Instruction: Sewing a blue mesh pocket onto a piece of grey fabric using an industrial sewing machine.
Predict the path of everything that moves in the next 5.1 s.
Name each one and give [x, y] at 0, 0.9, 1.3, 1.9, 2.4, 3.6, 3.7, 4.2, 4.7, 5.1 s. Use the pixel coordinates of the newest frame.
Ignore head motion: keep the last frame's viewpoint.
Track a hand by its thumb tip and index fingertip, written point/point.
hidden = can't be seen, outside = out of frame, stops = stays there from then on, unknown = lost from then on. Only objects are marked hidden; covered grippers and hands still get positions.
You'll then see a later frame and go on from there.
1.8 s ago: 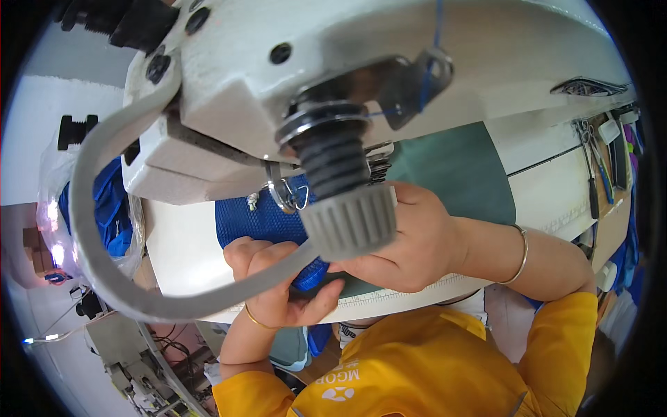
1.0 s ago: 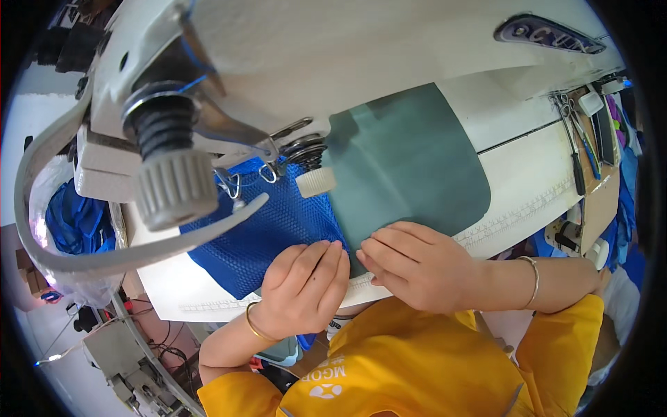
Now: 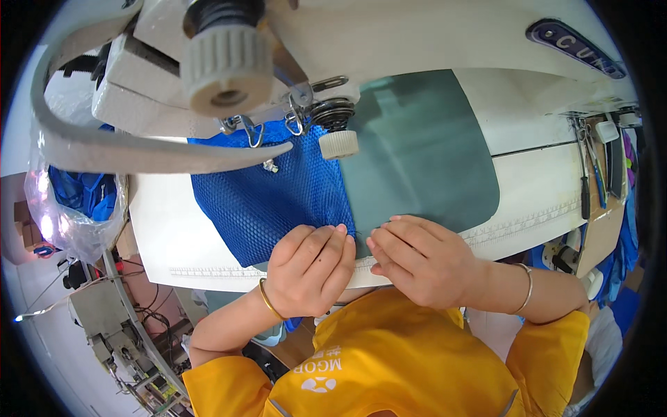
blue mesh pocket: [276, 196] [280, 201] [273, 189] [277, 187] [277, 181] [259, 154] [256, 155] [245, 158] [250, 169] [328, 150]
grey fabric panel: [396, 162] [413, 164] [419, 163] [397, 168] [393, 166] [362, 144] [357, 144] [346, 172] [453, 130] [351, 165]
left hand: [341, 263]/[349, 238] [345, 255]/[351, 243] [345, 256]/[357, 228] [351, 195]/[343, 168] [352, 186]/[343, 161] [333, 171]/[330, 148] [331, 167]/[328, 148] [327, 183]/[318, 173] [320, 199]/[336, 176] [320, 204]/[335, 186]
right hand: [381, 267]/[380, 248] [384, 257]/[363, 229] [381, 256]/[364, 225] [385, 262]/[363, 228] [381, 257]/[361, 224] [373, 213]/[358, 190] [374, 209]/[357, 187] [369, 191]/[366, 177] [367, 197]/[359, 168] [370, 193]/[362, 166]

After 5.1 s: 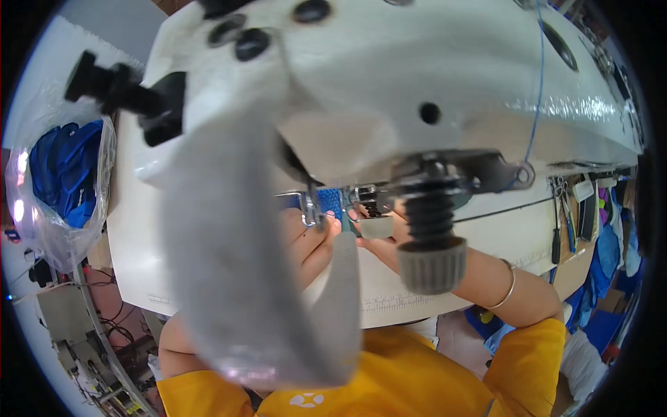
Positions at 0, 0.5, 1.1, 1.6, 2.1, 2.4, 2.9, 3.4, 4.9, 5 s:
blue mesh pocket: [327, 200] [251, 182] [246, 152] [254, 144] [253, 139] [249, 142] [227, 169] [225, 170] [279, 262] [279, 261]
grey fabric panel: [347, 217] [347, 210] [340, 196] [341, 193] [339, 185] [338, 187] [233, 207] [232, 203] [195, 206] [194, 204]
left hand: [314, 250]/[331, 235] [319, 228]/[327, 212] [316, 212]/[323, 196] [317, 210]/[324, 193] [315, 205]/[322, 188] [315, 204]/[322, 187] [312, 206]/[321, 191] [305, 205]/[320, 191] [303, 191]/[296, 173] [301, 191]/[295, 173]
right hand: [363, 244]/[359, 219] [376, 223]/[367, 204] [376, 210]/[354, 192] [370, 209]/[351, 183] [375, 205]/[355, 180] [369, 205]/[355, 183] [380, 209]/[378, 204] [373, 208]/[370, 198] [341, 211]/[338, 212] [340, 213]/[337, 216]

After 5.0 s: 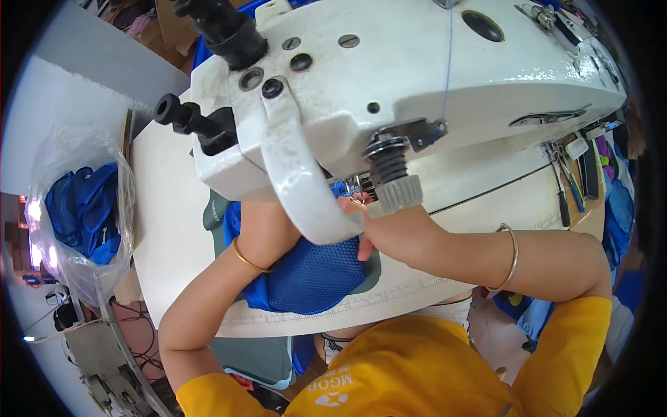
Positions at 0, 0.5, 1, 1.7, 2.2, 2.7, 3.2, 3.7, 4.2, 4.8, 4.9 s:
blue mesh pocket: [304, 266] [291, 285] [309, 283] [313, 286] [306, 276] [307, 266] [294, 244] [296, 239] [287, 244] stops
grey fabric panel: [219, 224] [222, 237] [223, 230] [223, 217] [224, 189] [241, 180] [227, 199] [352, 251] [351, 253] [352, 278] [358, 279]
left hand: [315, 200]/[307, 185] [312, 205]/[302, 197] [310, 213]/[314, 204] [334, 234]/[343, 202] [340, 233]/[336, 203] [346, 226]/[342, 197] [347, 315]/[356, 287] [324, 280]/[340, 257] [306, 274]/[332, 257] [322, 275]/[325, 261] [328, 273]/[328, 258]
right hand: [353, 213]/[351, 217] [348, 215]/[346, 222] [333, 216]/[339, 245] [358, 279]/[358, 240] [366, 285]/[363, 247] [372, 274]/[368, 239] [369, 271]/[365, 234] [364, 271]/[360, 236] [367, 273]/[360, 238] [355, 265]/[341, 242] [356, 264]/[344, 242]

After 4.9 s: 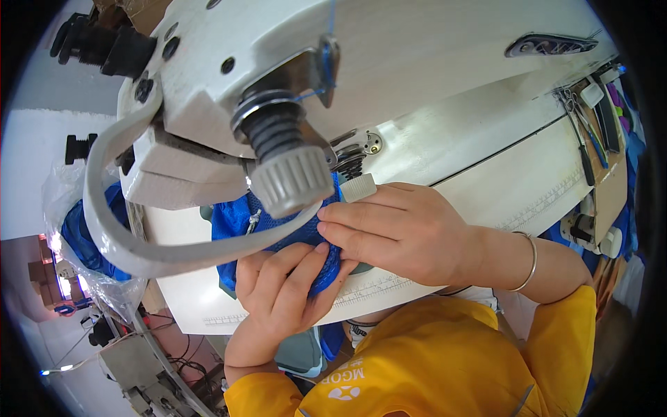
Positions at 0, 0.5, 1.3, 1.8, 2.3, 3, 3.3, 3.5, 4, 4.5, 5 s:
blue mesh pocket: [279, 231] [279, 221] [283, 215] [279, 216] [286, 219] [287, 222] [287, 218] [287, 221] [272, 214] [273, 218] [276, 218]
grey fabric panel: [361, 267] [356, 231] [222, 170] [239, 156] [240, 158] [221, 175] [218, 173] [216, 175] [214, 178] [214, 168] [215, 165]
left hand: [331, 261]/[323, 247] [328, 262]/[332, 245] [338, 255]/[336, 246] [336, 260]/[336, 251] [345, 278]/[349, 263] [346, 277]/[350, 256] [347, 281]/[352, 258] [347, 282]/[352, 260] [341, 220]/[345, 188] [342, 217]/[335, 184] [348, 212]/[338, 176]
right hand: [356, 250]/[337, 228] [387, 293]/[373, 257] [389, 286]/[382, 264] [393, 281]/[385, 261] [392, 283]/[385, 261] [388, 288]/[382, 262] [388, 290]/[380, 264] [378, 286]/[366, 255] unknown

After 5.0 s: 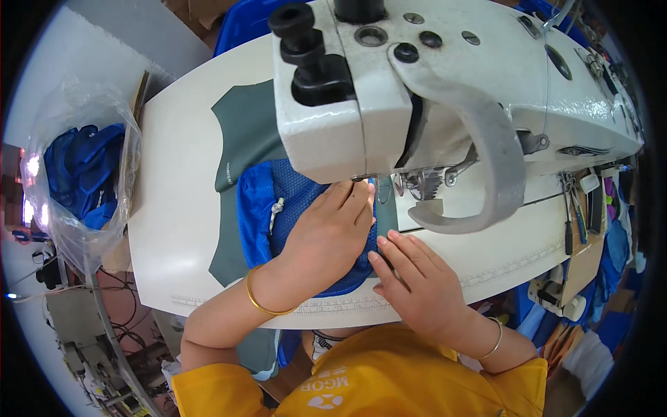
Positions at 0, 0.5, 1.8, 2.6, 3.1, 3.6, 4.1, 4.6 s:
blue mesh pocket: [294, 214] [294, 210] [294, 187] [285, 207] [287, 210] [282, 206] [263, 195] [290, 167]
grey fabric panel: [250, 141] [249, 141] [255, 121] [235, 224] [237, 230] [226, 140] [226, 134] [256, 106]
left hand: [366, 226]/[368, 191] [352, 229]/[360, 188] [355, 222]/[361, 193] [350, 232]/[359, 221] [349, 233]/[363, 218] [364, 229]/[366, 214] [355, 205]/[357, 194] [359, 215]/[364, 201]
right hand: [381, 289]/[378, 256] [385, 283]/[377, 252] [388, 255]/[376, 218] [389, 255]/[389, 225] [388, 261]/[387, 240] [398, 254]/[397, 239] [390, 239]/[389, 226] [391, 241]/[386, 210]

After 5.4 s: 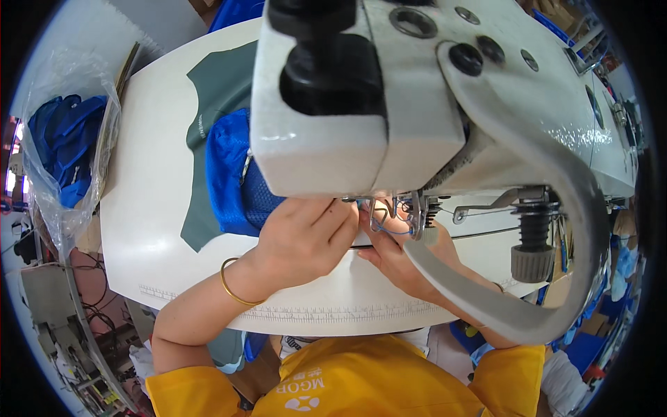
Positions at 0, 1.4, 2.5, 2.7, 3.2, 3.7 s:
blue mesh pocket: [248, 182] [262, 166] [263, 159] [267, 164] [314, 244] [333, 253]
grey fabric panel: [221, 96] [229, 92] [230, 87] [222, 85] [209, 260] [217, 241]
left hand: [337, 226]/[342, 217] [338, 213]/[342, 201] [336, 213]/[343, 192] [279, 223]/[272, 212] [292, 381]/[301, 366] [331, 197]/[320, 183]
right hand: [368, 261]/[363, 222] [373, 231]/[364, 203] [370, 228]/[364, 191] [372, 226]/[371, 194] [388, 206]/[392, 195] [380, 204]/[391, 197]

